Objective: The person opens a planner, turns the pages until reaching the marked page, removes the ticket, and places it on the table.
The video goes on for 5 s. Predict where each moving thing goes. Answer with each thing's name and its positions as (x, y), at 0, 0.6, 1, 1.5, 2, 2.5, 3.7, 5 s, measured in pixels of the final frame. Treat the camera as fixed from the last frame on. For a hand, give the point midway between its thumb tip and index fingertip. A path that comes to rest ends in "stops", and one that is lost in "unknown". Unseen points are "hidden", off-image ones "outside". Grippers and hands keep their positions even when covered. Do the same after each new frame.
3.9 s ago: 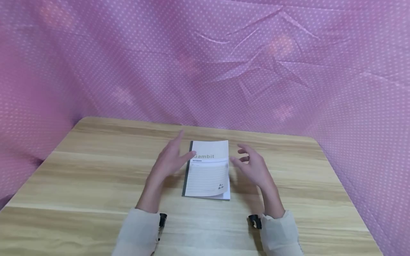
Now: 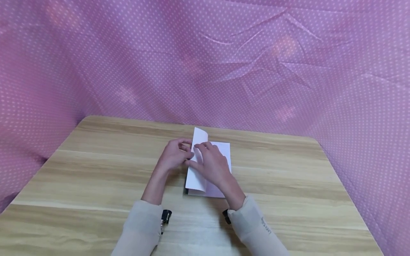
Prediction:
white lined notebook: (208, 168) (206, 168) (200, 167) (192, 166) stops
left hand: (191, 149) (183, 148) (172, 147) (158, 145) (154, 143) stops
right hand: (188, 154) (207, 147) (218, 145) (220, 146) stops

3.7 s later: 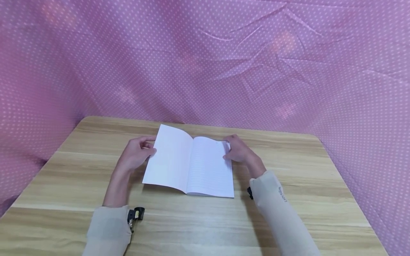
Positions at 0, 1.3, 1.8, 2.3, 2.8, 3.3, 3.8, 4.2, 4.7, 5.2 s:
right hand: (220, 148) (222, 145) (220, 144) (216, 140) (209, 135) (200, 133) (189, 129) (181, 134) (172, 137) (164, 136)

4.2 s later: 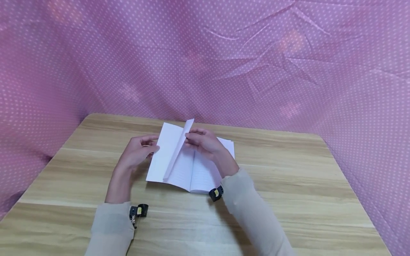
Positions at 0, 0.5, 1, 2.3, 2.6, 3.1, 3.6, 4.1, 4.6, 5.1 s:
right hand: (185, 134) (176, 137) (168, 136) (163, 136) (175, 134) (190, 136) (204, 134) (213, 135) (219, 137) (220, 144)

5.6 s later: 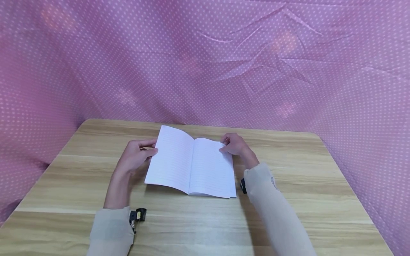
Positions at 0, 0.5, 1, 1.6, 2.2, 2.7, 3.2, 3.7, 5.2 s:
right hand: (218, 146) (220, 147) (223, 144) (222, 139) (213, 131) (204, 130) (192, 130) (187, 132) (172, 135)

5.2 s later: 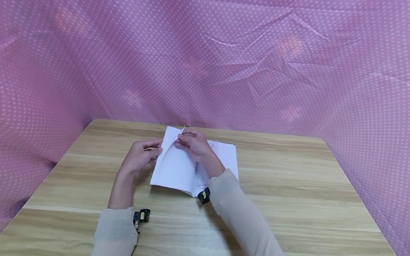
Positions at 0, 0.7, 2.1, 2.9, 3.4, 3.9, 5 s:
right hand: (177, 135) (170, 134) (178, 129) (192, 133) (204, 133) (214, 133) (219, 142)

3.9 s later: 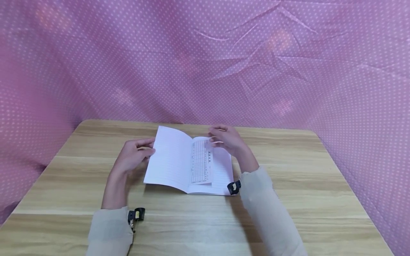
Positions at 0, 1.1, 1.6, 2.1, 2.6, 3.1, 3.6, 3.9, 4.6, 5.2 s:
white lined notebook: (190, 163) (190, 163) (190, 163) (189, 163) (190, 163) (190, 162) (193, 162) (196, 162) (204, 163) (210, 164)
printed paper ticket: (202, 162) (202, 162) (202, 160) (201, 158) (203, 158) (208, 155) (216, 153) (220, 152) (230, 151) (236, 150)
left hand: (152, 145) (152, 145) (152, 145) (151, 145) (152, 144) (153, 143) (160, 141) (165, 139) (180, 138) (191, 139)
right hand: (206, 130) (213, 139) (207, 143) (206, 146) (207, 144) (212, 139) (218, 137) (222, 136) (231, 135) (237, 134)

